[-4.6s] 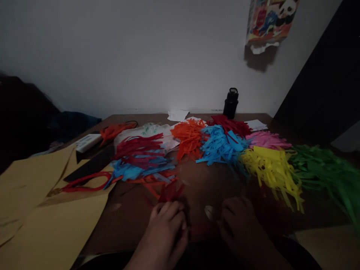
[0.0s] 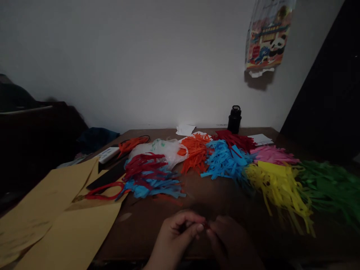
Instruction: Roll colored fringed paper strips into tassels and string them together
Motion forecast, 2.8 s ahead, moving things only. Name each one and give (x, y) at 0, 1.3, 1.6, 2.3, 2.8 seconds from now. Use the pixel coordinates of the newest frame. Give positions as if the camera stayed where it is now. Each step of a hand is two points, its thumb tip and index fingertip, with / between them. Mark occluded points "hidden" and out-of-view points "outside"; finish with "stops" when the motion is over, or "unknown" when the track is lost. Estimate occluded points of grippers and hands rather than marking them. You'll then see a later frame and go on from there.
red fringed paper strip: (206, 224) (207, 236) (206, 237) (205, 241) (205, 239)
left hand: (204, 225)/(203, 224) (203, 238)/(205, 240) (202, 239)/(204, 243) (201, 238)/(204, 243) (202, 238)/(202, 245)
right hand: (213, 231)/(209, 239) (214, 240)/(219, 258) (214, 241)/(218, 258) (209, 245)/(211, 251) (212, 240)/(214, 252)

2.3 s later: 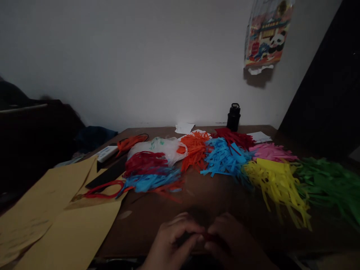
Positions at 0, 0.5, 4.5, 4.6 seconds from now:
red fringed paper strip: (206, 236) (205, 235) (186, 151) (186, 151)
stack of pink fringed paper: (272, 151) (272, 151) (288, 147) (287, 147)
left hand: (201, 234)/(205, 238) (202, 234)/(203, 240) (255, 157)/(256, 155) (255, 158)/(257, 155)
right hand: (209, 240)/(212, 246) (212, 235)/(214, 247) (247, 198)/(248, 184) (256, 191)/(258, 174)

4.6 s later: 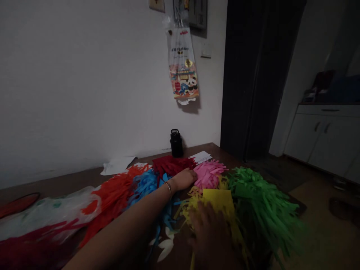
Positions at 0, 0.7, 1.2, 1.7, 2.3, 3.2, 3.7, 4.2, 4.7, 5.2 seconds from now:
stack of yellow fringed paper: (218, 210) (227, 192) (231, 198) stops
stack of pink fringed paper: (208, 173) (195, 184) (191, 185) (191, 184) (186, 189) (182, 195) stops
left hand: (196, 186)/(198, 181) (184, 200)/(184, 197) (176, 203)/(178, 203) (179, 190)/(182, 189) (169, 179)/(172, 180) (171, 201)/(171, 203) (173, 206)/(174, 206) (173, 205)/(175, 209) (174, 207)/(173, 210) (175, 209)/(166, 214)
right hand: (189, 236)/(189, 212) (229, 205)/(222, 194) (188, 202)/(185, 200) (193, 172)/(192, 176) (191, 187)/(183, 181) (185, 194)/(183, 198) (181, 202)/(180, 206) (181, 204)/(182, 207) (180, 204)/(181, 207) (178, 207)/(180, 212)

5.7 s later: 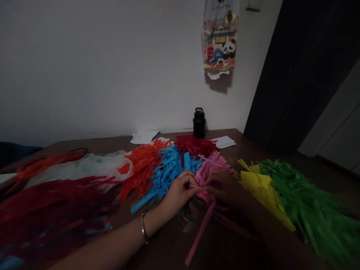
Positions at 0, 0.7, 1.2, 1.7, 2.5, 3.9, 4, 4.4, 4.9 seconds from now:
right hand: (203, 189)/(206, 190) (207, 193)/(208, 192) (210, 189)/(209, 191) (212, 189)/(211, 190) (205, 187)/(205, 188) (205, 191)/(205, 190) stops

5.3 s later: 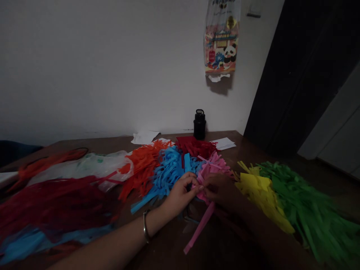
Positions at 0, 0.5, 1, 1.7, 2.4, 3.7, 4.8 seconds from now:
left hand: (202, 186)/(198, 192) (204, 187)/(199, 193) (202, 189)/(202, 195) (198, 192)/(201, 196) (198, 189)/(201, 195) (197, 194)/(200, 197) (195, 183)/(199, 184)
right hand: (205, 189)/(207, 194) (205, 190)/(206, 192) (209, 188)/(206, 190) (207, 189)/(206, 191) (207, 190)/(206, 190) (210, 178)/(206, 181) (210, 154)/(213, 158)

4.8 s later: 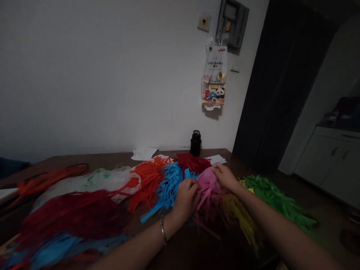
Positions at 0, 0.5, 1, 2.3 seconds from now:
stack of pink fringed paper: (208, 191) (208, 193) (211, 183) (202, 196)
single pink fringed paper strip: (210, 177) (246, 169) (287, 160) (151, 255)
left hand: (198, 191)/(202, 192) (196, 189)/(197, 191) (207, 167)/(201, 164) outside

